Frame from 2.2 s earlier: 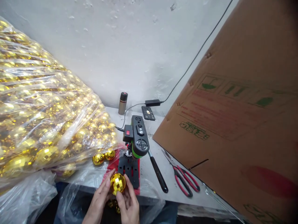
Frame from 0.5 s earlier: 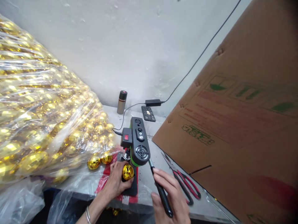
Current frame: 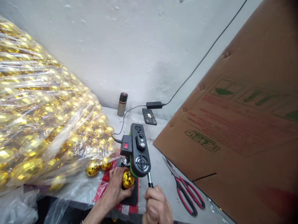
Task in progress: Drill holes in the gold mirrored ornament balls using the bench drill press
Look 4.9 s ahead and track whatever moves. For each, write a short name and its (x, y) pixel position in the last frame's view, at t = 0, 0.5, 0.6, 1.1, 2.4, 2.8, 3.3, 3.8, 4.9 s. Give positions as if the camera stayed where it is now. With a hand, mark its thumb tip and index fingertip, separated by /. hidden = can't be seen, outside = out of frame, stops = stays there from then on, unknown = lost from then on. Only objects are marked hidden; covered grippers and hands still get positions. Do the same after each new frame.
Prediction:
gold mirrored ornament ball: (106, 164) (106, 164) (106, 164) (106, 164) (109, 164) (118, 173) (124, 178) (127, 179) (127, 180)
drill press lever with black grip: (153, 198) (152, 198) (152, 197) (151, 199) (158, 206) (164, 205) (163, 207) (164, 208) (153, 204)
left hand: (127, 185)/(128, 173) (127, 185)/(128, 174) (127, 185)/(128, 173) (127, 184)/(128, 173) (113, 164)/(112, 156) (117, 171)/(115, 164) (125, 181)/(123, 168) (127, 184)/(125, 170) (129, 184)/(127, 172)

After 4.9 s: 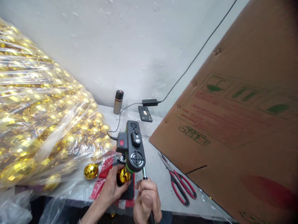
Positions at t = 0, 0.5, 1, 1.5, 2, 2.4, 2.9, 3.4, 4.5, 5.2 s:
gold mirrored ornament ball: (124, 176) (124, 175) (124, 177) (124, 180) outside hidden hidden hidden hidden hidden
gold mirrored ornament ball: (91, 172) (91, 172) (91, 172) (91, 172) (90, 172) (114, 175) (124, 177) stops
drill press lever with black grip: (148, 197) (147, 198) (145, 196) (151, 193) (151, 196) (155, 194) (158, 198) (151, 202) (147, 199) (156, 194)
left hand: (126, 180)/(123, 169) (126, 178)/(124, 168) (126, 176)/(123, 166) (126, 176)/(123, 165) (91, 164)/(88, 161) (113, 169)/(111, 161) (120, 175)/(121, 163) (125, 180)/(124, 166) stops
right hand: (149, 193)/(137, 201) (145, 193)/(135, 197) (144, 190)/(133, 192) (149, 180)/(139, 189) (148, 180)/(139, 193) (150, 175)/(142, 191) (150, 177)/(143, 193) (146, 187)/(138, 198) (145, 193)/(134, 199) (149, 179)/(140, 190)

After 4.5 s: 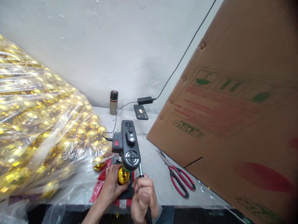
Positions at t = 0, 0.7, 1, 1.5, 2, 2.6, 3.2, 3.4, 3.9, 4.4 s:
gold mirrored ornament ball: (123, 176) (122, 178) (119, 199) hidden hidden hidden hidden hidden hidden hidden
gold mirrored ornament ball: (99, 164) (99, 164) (99, 164) (107, 168) (122, 175) stops
drill press lever with black grip: (145, 197) (152, 190) (149, 195) (153, 193) (153, 196) (147, 195) (146, 193) (146, 193) (145, 193) (149, 195)
left hand: (125, 180)/(124, 166) (126, 182)/(124, 167) (104, 178)/(100, 166) (109, 166)/(106, 158) (123, 179)/(121, 165) (125, 179)/(123, 167) (126, 181)/(124, 168) (126, 181)/(124, 170) (126, 180)/(124, 170) (127, 179)/(124, 166)
right hand: (143, 190)/(133, 197) (145, 177)/(137, 188) (145, 179)/(136, 191) (148, 175)/(138, 189) (147, 177)/(137, 190) (145, 186)/(136, 202) (146, 192)/(136, 203) (144, 194)/(134, 202) (147, 192)/(135, 199) (146, 182)/(137, 193)

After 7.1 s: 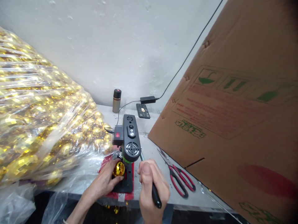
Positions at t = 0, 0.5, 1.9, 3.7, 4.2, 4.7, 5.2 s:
gold mirrored ornament ball: (119, 169) (122, 170) (122, 169) (117, 186) (117, 186) hidden hidden
gold mirrored ornament ball: hidden hidden hidden (105, 155) (111, 171) (113, 170) (120, 168)
drill press lever with black grip: (152, 184) (151, 187) (144, 186) (147, 189) stops
left hand: (120, 177)/(121, 161) (125, 175)/(125, 163) (127, 176)/(125, 167) (113, 157)/(113, 150) (115, 168)/(113, 162) (117, 174)/(116, 161) (122, 176)/(124, 165)
right hand: (146, 165)/(138, 180) (143, 168)/(137, 180) (143, 182)/(134, 192) (144, 174)/(134, 187) (142, 175)/(134, 186) (142, 175)/(134, 187) (144, 173)/(136, 187)

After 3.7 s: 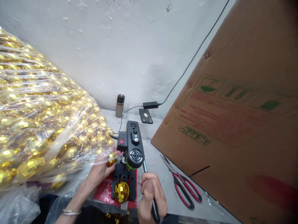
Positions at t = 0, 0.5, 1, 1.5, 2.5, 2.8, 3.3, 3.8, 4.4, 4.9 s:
gold mirrored ornament ball: (111, 159) (116, 176) (118, 175) (125, 174) (126, 173) (126, 173) (126, 173) (126, 174) (128, 175) (126, 185)
drill press lever with black grip: (151, 196) (151, 197) (151, 198) (153, 197) (148, 193) (149, 192) (148, 193) (148, 194) (142, 195) (154, 188)
left hand: (116, 161)/(116, 154) (118, 173)/(116, 167) (120, 179)/(119, 167) (125, 182)/(127, 171) (131, 183)/(130, 171) (130, 183)/(130, 171) (130, 183)/(130, 170) (130, 182)/(129, 169) (129, 178)/(126, 172) (124, 188)/(123, 172)
right hand: (148, 181)/(139, 193) (147, 181)/(138, 192) (147, 182)/(138, 194) (148, 180)/(140, 194) (149, 188)/(138, 199) (148, 190)/(138, 201) (147, 191)/(138, 200) (146, 191)/(136, 198) (142, 193)/(133, 194) (148, 171)/(143, 189)

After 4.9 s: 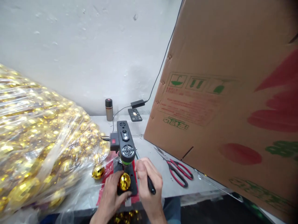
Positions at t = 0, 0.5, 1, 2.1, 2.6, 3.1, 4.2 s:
gold mirrored ornament ball: (124, 182) outside hidden hidden hidden hidden hidden
gold mirrored ornament ball: (98, 172) (101, 171) (120, 172) (124, 174) stops
drill press lever with black grip: (147, 176) (145, 183) (147, 176) (147, 180) (146, 187) stops
left hand: (127, 188)/(123, 173) (105, 170)/(102, 168) (122, 173)/(118, 165) (127, 178)/(125, 169) (129, 181)/(127, 169) stops
right hand: (140, 163)/(138, 179) (139, 169)/(134, 181) (139, 161)/(137, 178) (141, 166)/(136, 180) (142, 177)/(136, 188) (143, 180)/(136, 190) (143, 182)/(135, 190)

